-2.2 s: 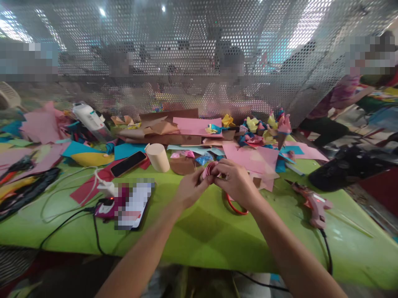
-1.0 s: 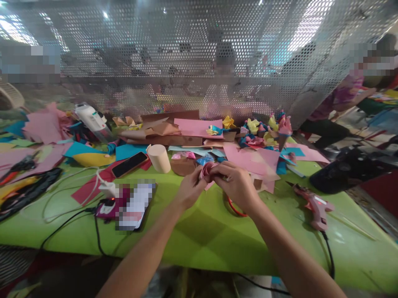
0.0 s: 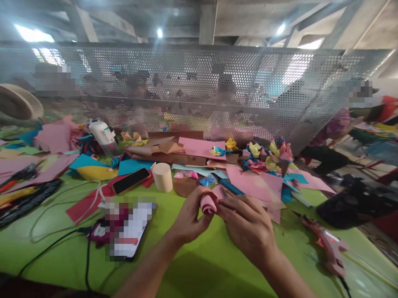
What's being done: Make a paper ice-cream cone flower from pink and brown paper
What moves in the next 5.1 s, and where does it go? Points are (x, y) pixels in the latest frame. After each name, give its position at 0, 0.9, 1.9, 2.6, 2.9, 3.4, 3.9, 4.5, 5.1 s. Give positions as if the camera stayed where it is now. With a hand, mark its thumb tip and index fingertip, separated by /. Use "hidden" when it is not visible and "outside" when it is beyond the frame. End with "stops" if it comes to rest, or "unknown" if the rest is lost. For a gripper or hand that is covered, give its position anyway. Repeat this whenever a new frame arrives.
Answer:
rolled pink paper flower: (209, 204) (214, 205) (221, 211) (222, 213) stops
left hand: (214, 209)/(215, 202) (219, 212)/(217, 202) (226, 221)/(221, 205) (226, 224)/(222, 207) (227, 225)/(222, 211) (226, 225)/(221, 210) (227, 227)/(222, 212) (229, 228)/(222, 213) (228, 223)/(222, 211)
right hand: (223, 210)/(208, 208) (221, 202)/(225, 201) (229, 204)/(224, 209) (231, 204)/(226, 210) (228, 204)/(223, 203) (226, 204)/(219, 207) (225, 206)/(220, 210) (224, 205)/(223, 213) (224, 204)/(218, 206)

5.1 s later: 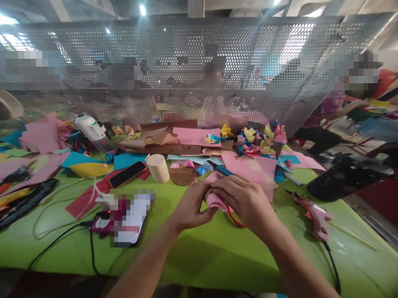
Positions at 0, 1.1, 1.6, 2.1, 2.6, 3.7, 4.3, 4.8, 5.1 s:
rolled pink paper flower: (215, 199) (205, 181) (205, 180) (205, 188) (204, 193) (209, 199) (210, 200) stops
left hand: (221, 205)/(216, 195) (206, 186)/(208, 175) (205, 185)/(207, 174) (212, 195)/(208, 184) (211, 201)/(206, 184) (213, 210)/(211, 187) (212, 209)/(213, 187) (213, 209)/(215, 188) (217, 210)/(217, 189)
right hand: (217, 189)/(212, 191) (208, 191)/(202, 192) (212, 187)/(206, 190) (217, 186)/(211, 188) (214, 188)/(217, 183) (216, 189)/(215, 194) (216, 188)/(216, 195) (216, 189)/(214, 194) (216, 190)/(218, 198)

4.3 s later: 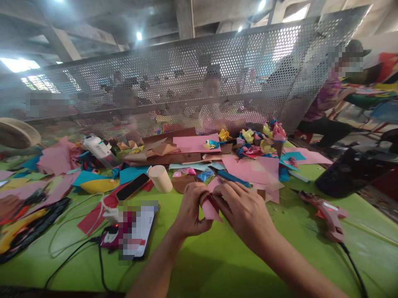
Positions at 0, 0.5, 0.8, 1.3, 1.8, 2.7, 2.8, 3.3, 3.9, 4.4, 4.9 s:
rolled pink paper flower: (210, 207) (211, 208) (213, 209) (204, 195) (198, 186) (204, 186) (204, 186) (204, 187) (204, 185) (201, 189) (197, 189)
left hand: (214, 216)/(211, 193) (215, 216)/(214, 194) (219, 216)/(216, 194) (208, 200)/(209, 190) (197, 190)/(203, 183) (205, 192)/(207, 182) (205, 193)/(208, 183) (204, 193)/(208, 185) (203, 191)/(208, 185) (205, 192)/(206, 186) (201, 192)/(201, 186)
right hand: (214, 193)/(215, 201) (214, 195)/(213, 200) (214, 196)/(218, 203) (213, 191)/(209, 190) (211, 192)/(204, 194) (208, 193)/(205, 198) (209, 192)/(205, 197) (208, 196)/(205, 198) (210, 192)/(206, 196) (209, 195)/(202, 195) (208, 192)/(206, 194)

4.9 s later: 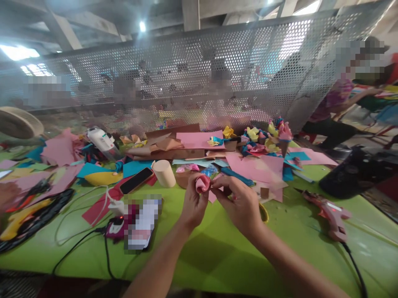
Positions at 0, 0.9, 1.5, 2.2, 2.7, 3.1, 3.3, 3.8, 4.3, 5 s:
rolled pink paper flower: (203, 185) (208, 197) (211, 198) (207, 198) (207, 198) (208, 199) (209, 199) (211, 195) (203, 178) (211, 180)
left hand: (207, 187)/(207, 182) (213, 197)/(207, 179) (217, 200)/(211, 182) (212, 197)/(208, 181) (211, 196)/(207, 181) (214, 198)/(210, 183) (215, 199)/(211, 182) (216, 196)/(215, 180) (207, 180)/(206, 175) (210, 182)/(216, 179)
right hand: (214, 188)/(212, 189) (215, 191)/(214, 195) (219, 190)/(219, 194) (218, 188)/(217, 191) (218, 191)/(214, 188) (218, 190)/(215, 190) (218, 187)/(215, 190) (217, 186)/(219, 189) (220, 181)/(216, 181) (217, 190)/(216, 192)

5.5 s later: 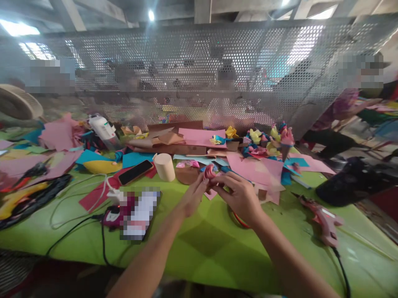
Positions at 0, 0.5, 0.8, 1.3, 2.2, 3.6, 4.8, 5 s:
left hand: (207, 178)/(211, 171) (210, 180)/(216, 173) (211, 181)/(217, 175) (211, 181)/(217, 177) (208, 180)/(214, 178) (209, 180)/(217, 180) stops
right hand: (214, 185)/(209, 185) (214, 187)/(210, 191) (215, 187)/(211, 191) (217, 187)/(211, 191) (219, 186)/(215, 189) stops

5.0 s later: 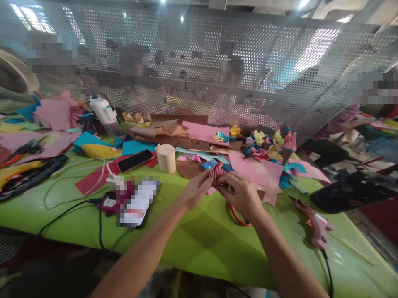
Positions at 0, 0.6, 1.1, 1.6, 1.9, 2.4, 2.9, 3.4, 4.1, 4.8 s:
left hand: (214, 177)/(220, 175) (213, 179)/(218, 179) (212, 177)/(221, 174) (212, 175)/(220, 174) (212, 177)/(220, 176) (211, 178)/(217, 166) (214, 180)/(216, 162) (217, 180)/(218, 164) (219, 183)/(215, 178) (220, 181)/(218, 176)
right hand: (217, 183)/(216, 187) (215, 184)/(215, 188) (216, 184)/(215, 188) (216, 183)/(217, 188) (216, 184)/(216, 188) (217, 183)/(215, 185) (224, 180)/(223, 174) (226, 179)/(220, 174) (223, 180)/(216, 179) (225, 177)/(220, 177)

